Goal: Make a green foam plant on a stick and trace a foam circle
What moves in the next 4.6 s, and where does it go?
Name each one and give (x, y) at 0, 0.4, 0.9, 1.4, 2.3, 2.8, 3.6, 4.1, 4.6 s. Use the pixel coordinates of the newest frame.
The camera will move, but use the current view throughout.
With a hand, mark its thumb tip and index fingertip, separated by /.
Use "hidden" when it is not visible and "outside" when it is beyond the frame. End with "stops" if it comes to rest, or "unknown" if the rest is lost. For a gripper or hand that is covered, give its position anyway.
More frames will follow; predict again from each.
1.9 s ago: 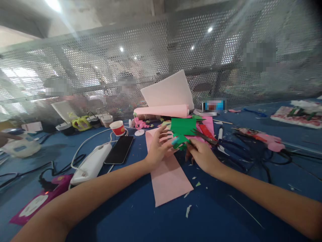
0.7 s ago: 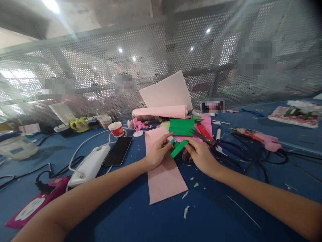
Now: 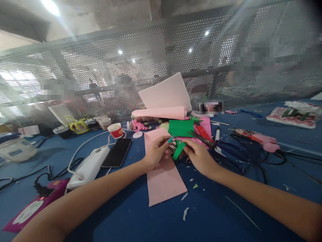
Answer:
left hand: (173, 140)/(174, 138) (163, 136)/(171, 131) (171, 145)/(174, 133) (172, 144)/(173, 134) (169, 140)/(169, 132) (173, 147)/(173, 130) (174, 148)/(176, 137) (176, 147)/(178, 139) (175, 146)/(176, 139)
right hand: (183, 146)/(177, 144) (181, 145)/(175, 143) (183, 141)/(178, 139) (183, 142)/(177, 140) (182, 150)/(180, 142) (185, 146)/(183, 138) (187, 148)/(183, 149) (183, 150)/(182, 147) (187, 149)/(182, 150)

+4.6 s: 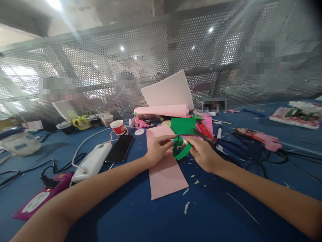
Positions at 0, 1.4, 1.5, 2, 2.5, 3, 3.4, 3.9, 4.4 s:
green foam strip: (180, 148) (179, 156) (181, 147) (183, 143) (185, 143) (191, 137) (198, 141) (190, 138) (192, 146)
left hand: (177, 142)/(178, 136) (175, 139)/(175, 136) (175, 136)/(173, 136) (180, 145)/(182, 142) (180, 137)/(184, 134) (168, 125)/(170, 119) (177, 146)/(191, 138) (174, 149)/(190, 145) (178, 140)/(183, 137)
right hand: (189, 146)/(184, 147) (182, 145)/(180, 149) (187, 140)/(184, 142) (195, 136)/(190, 132) (186, 140)/(187, 147) (188, 139)/(195, 146) (185, 145)/(194, 155) (183, 149)/(196, 155) (183, 147)/(192, 158)

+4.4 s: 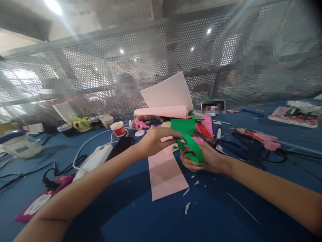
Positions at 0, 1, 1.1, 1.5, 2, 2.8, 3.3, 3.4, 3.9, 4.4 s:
green foam strip: (192, 146) (170, 151) (170, 151) (187, 174) (183, 169) (188, 176) (191, 168) (184, 160) (178, 146) (183, 143)
left hand: (177, 141)/(183, 138) (171, 135)/(173, 126) (174, 136)/(176, 130) (172, 137)/(173, 139) unknown
right hand: (183, 148)/(192, 159) (177, 164)/(171, 157) (178, 166)/(171, 159) (189, 147)/(184, 143) (175, 155)/(167, 146) (183, 146)/(174, 140) (181, 141)/(177, 141) (182, 140)/(178, 141) (186, 139)/(181, 133) (189, 132)/(189, 131)

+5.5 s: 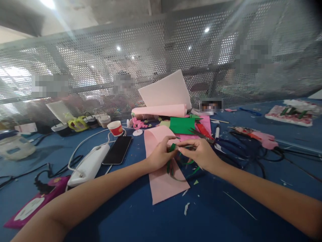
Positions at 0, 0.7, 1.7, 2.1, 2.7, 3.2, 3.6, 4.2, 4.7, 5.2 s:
green foam strip: (180, 163) (181, 155) (180, 152) (179, 152) (179, 149) stops
pink hot glue gun: (259, 137) (259, 137) (247, 132) (245, 129) (206, 125) (200, 129) (198, 128) stops
left hand: (180, 151)/(177, 139) (179, 152)/(178, 146) (176, 148)/(177, 141) (176, 148)/(177, 141) (176, 146)/(177, 141) stops
right hand: (179, 148)/(175, 147) (184, 142)/(181, 143) (245, 126)/(261, 124) (239, 127)/(254, 131) (204, 133)/(214, 130) (204, 136)/(210, 135) stops

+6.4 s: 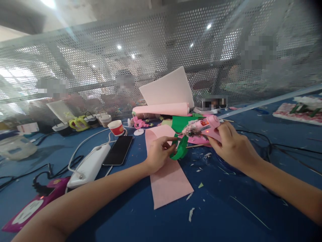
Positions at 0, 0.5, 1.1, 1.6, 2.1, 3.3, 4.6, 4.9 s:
pink hot glue gun: (204, 128) (212, 122) (272, 137) stops
thin stick with small foam flower: (194, 147) (194, 147) (194, 147) (203, 143) (213, 138) (191, 143) (187, 142) (188, 142)
right hand: (211, 135)/(214, 135) (214, 129)/(223, 126) (224, 125)/(235, 124) (201, 142)/(201, 143) (210, 130)/(210, 138) (195, 143)/(199, 147) (195, 148)/(197, 156) (196, 147)/(194, 154)

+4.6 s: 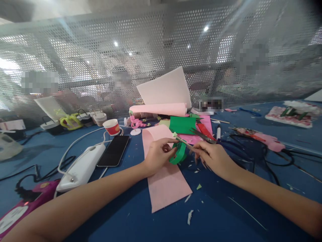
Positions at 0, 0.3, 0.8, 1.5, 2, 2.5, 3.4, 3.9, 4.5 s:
green foam strip: (179, 153) (179, 153) (179, 152) (179, 153) (179, 152) (179, 152) (184, 148) (182, 141) (180, 142)
thin stick with small foam flower: (187, 143) (187, 143) (188, 143) (188, 142) (188, 142) (189, 142) (193, 138) (194, 139) (189, 148)
right hand: (194, 149)/(196, 157) (195, 148)/(193, 155) (194, 149)/(195, 157) (195, 148)/(194, 155) (197, 147)/(194, 154) (197, 147)/(196, 155) (198, 142)/(196, 147) (195, 145)/(197, 151) (189, 152)/(192, 157)

